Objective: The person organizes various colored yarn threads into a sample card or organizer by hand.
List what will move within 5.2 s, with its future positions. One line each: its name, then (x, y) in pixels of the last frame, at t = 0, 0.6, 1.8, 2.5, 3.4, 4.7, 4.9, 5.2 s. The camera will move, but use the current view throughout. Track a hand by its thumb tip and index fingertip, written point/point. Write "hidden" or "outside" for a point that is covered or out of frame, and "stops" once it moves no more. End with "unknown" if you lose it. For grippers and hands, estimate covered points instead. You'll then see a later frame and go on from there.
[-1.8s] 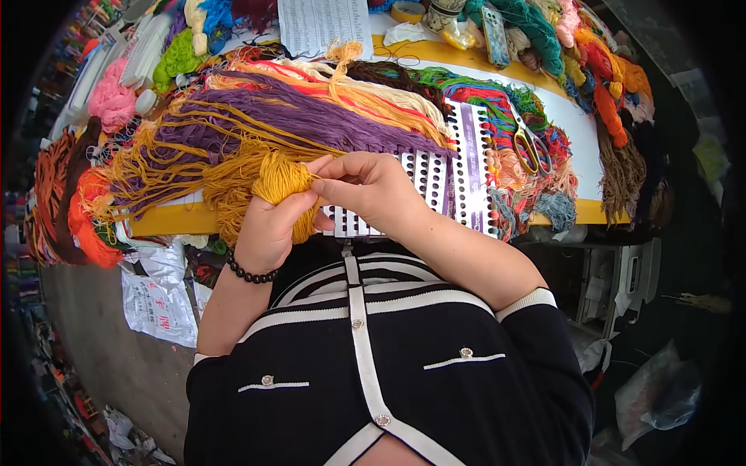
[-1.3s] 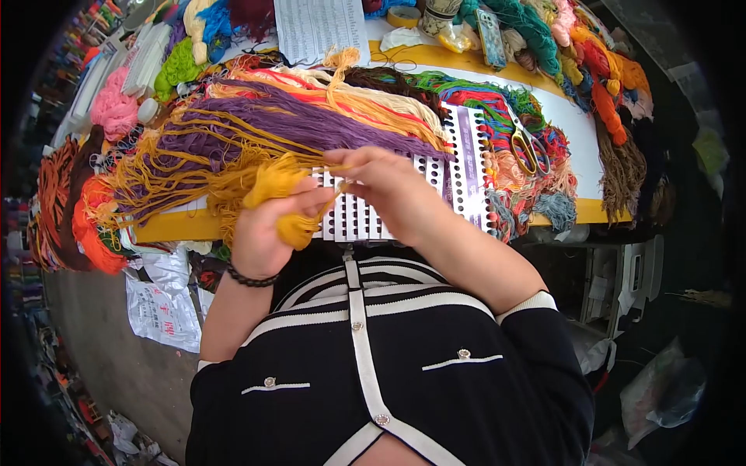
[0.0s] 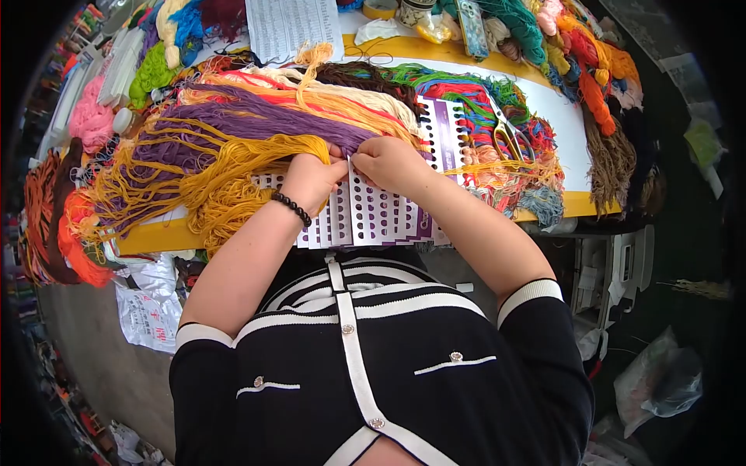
mustard yellow thread bundle: (256, 163) (258, 165) (237, 194) (244, 190) (228, 205) (270, 159) (272, 157) (280, 157)
mustard yellow thread strand: hidden hidden hidden hidden (373, 160) (483, 190) stops
left hand: (348, 164)/(343, 157) (329, 156)/(332, 139) (284, 207)/(299, 167) (281, 192)/(299, 166) (158, 177)/(166, 171) (363, 166)/(358, 158) (354, 151)/(350, 142) (372, 169)/(376, 151)
right hand: (359, 163)/(367, 175) (363, 157)/(361, 156) (290, 192)/(283, 192) (304, 185)/(297, 183) (497, 124)/(488, 126) (376, 161)/(380, 172) (380, 159)/(380, 161) (387, 152)/(383, 152)

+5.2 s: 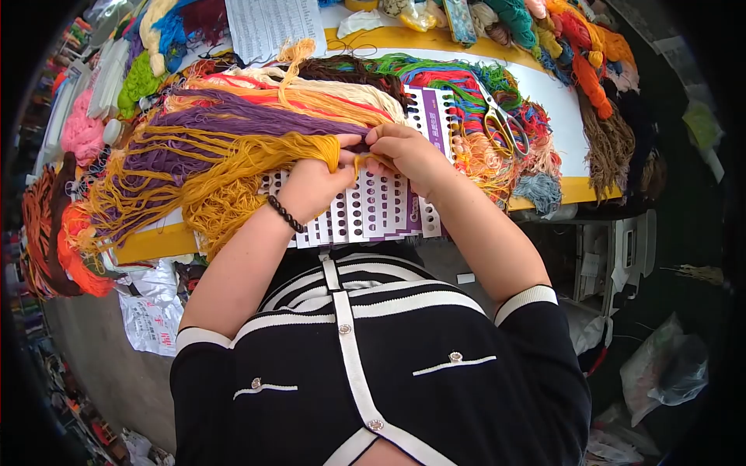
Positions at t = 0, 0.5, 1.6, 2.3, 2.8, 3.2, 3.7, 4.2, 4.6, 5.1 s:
mustard yellow thread bundle: (262, 157) (209, 190) (220, 201) (258, 163) (265, 158) (268, 156) (226, 179) (261, 177) (259, 180) (255, 181)
mustard yellow thread strand: (469, 177) (246, 125) hidden hidden hidden hidden hidden hidden hidden hidden
mustard yellow thread strand: hidden hidden (379, 166) (481, 175) (482, 173) (483, 175) (282, 125) hidden hidden hidden
left hand: (356, 164)/(359, 145) (149, 124)/(162, 108) (159, 187)/(160, 156) (346, 150)/(356, 148) (366, 157)/(360, 148) (364, 149)/(364, 132) (166, 102)/(178, 83) (310, 185)/(324, 143) (302, 193)/(320, 156) (296, 170)/(316, 159)
right hand: (371, 145)/(368, 145) (362, 159)/(363, 157) (520, 120)/(511, 119) (378, 155)/(382, 167) (377, 153)/(385, 166) (388, 144)/(385, 146) (382, 158)/(382, 156) (307, 178)/(304, 181) (315, 179)/(307, 182) (325, 176)/(315, 173)

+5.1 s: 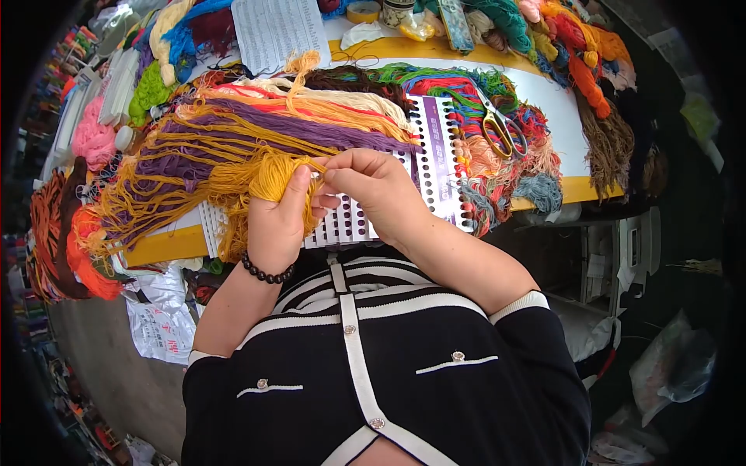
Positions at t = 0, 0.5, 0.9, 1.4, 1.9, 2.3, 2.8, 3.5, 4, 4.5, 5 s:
mustard yellow thread bundle: (266, 182) (219, 211) (275, 163) (279, 154) (286, 151) (264, 171) (290, 169) (288, 175) (288, 175) (280, 198) (229, 202)
mustard yellow thread strand: hidden (478, 169) (499, 179) (497, 180) (500, 179) (319, 125) hidden hidden hidden hidden hidden
mustard yellow thread strand: hidden hidden hidden hidden hidden hidden hidden hidden hidden (399, 171) (613, 224)
left hand: (304, 171)/(322, 161) (119, 194)/(124, 181) (360, 150)/(369, 150) (387, 157)/(382, 152) (390, 150)/(392, 139) (234, 92)/(243, 77) (330, 176)/(345, 138) (325, 174)/(340, 152) (327, 166)/(345, 159) (232, 167)/(247, 155) (164, 161)/(174, 141)
right hand: (331, 176)/(322, 173) (615, 140)/(612, 138) (397, 158)/(400, 163) (397, 151)/(400, 161) (407, 145)/(404, 144) (397, 157)/(396, 152) (339, 168)/(331, 167) (345, 173)/(337, 173) (348, 169)/(338, 167) (474, 150)/(464, 155) (582, 164)/(579, 163)

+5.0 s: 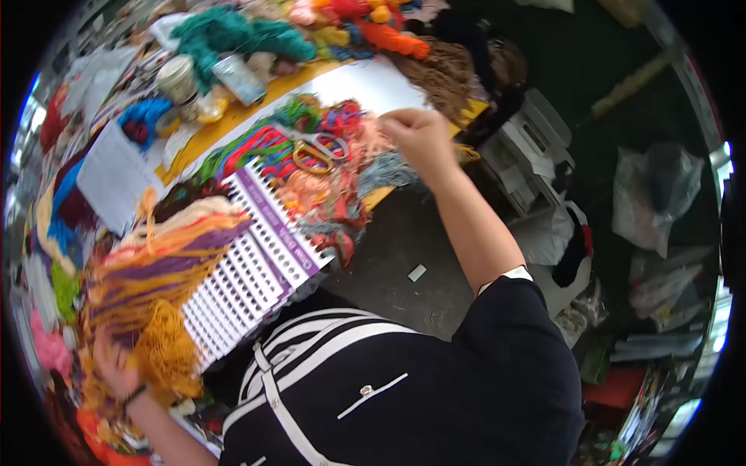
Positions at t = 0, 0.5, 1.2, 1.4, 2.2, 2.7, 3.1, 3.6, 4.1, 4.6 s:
mustard yellow thread bundle: (163, 347) (169, 300) (168, 310) (160, 312) (146, 333) (164, 318) (165, 319) (168, 331) (160, 318) (178, 276)
mustard yellow thread strand: (460, 151) (325, 201) (256, 226) (238, 234) (142, 270) hidden hidden hidden hidden hidden
mustard yellow thread strand: hidden hidden hidden hidden hidden hidden hidden (188, 268) (369, 170) (351, 180)
left hand: (102, 344)/(99, 325) (213, 245)/(222, 240) (236, 245)/(230, 240) (222, 238)/(218, 233) (81, 292)/(85, 281) (190, 310)/(185, 274) (186, 313)/(185, 277) (132, 325)/(130, 308) (156, 279)/(165, 268) (251, 228)/(248, 223)
right hand: (386, 127)/(387, 127) (247, 234)/(255, 239) (242, 230)/(251, 238) (248, 228)/(248, 228) (245, 239)/(245, 234) (185, 301)/(189, 305) (189, 299)/(189, 301) (243, 191)/(231, 199) (296, 182)/(297, 178) (260, 220)/(269, 230)

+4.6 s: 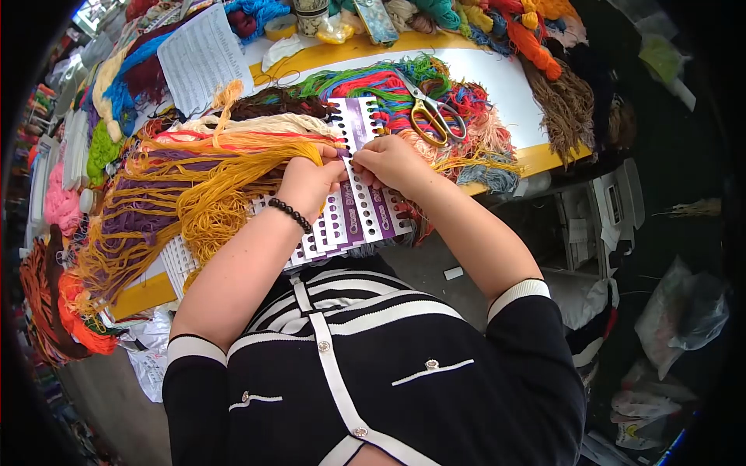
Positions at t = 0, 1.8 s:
mustard yellow thread bundle: (239, 181) (133, 404)
left hand: (343, 163)/(341, 157) (136, 430)/(139, 417)
right hand: (356, 159)/(360, 174) (171, 402)/(115, 376)

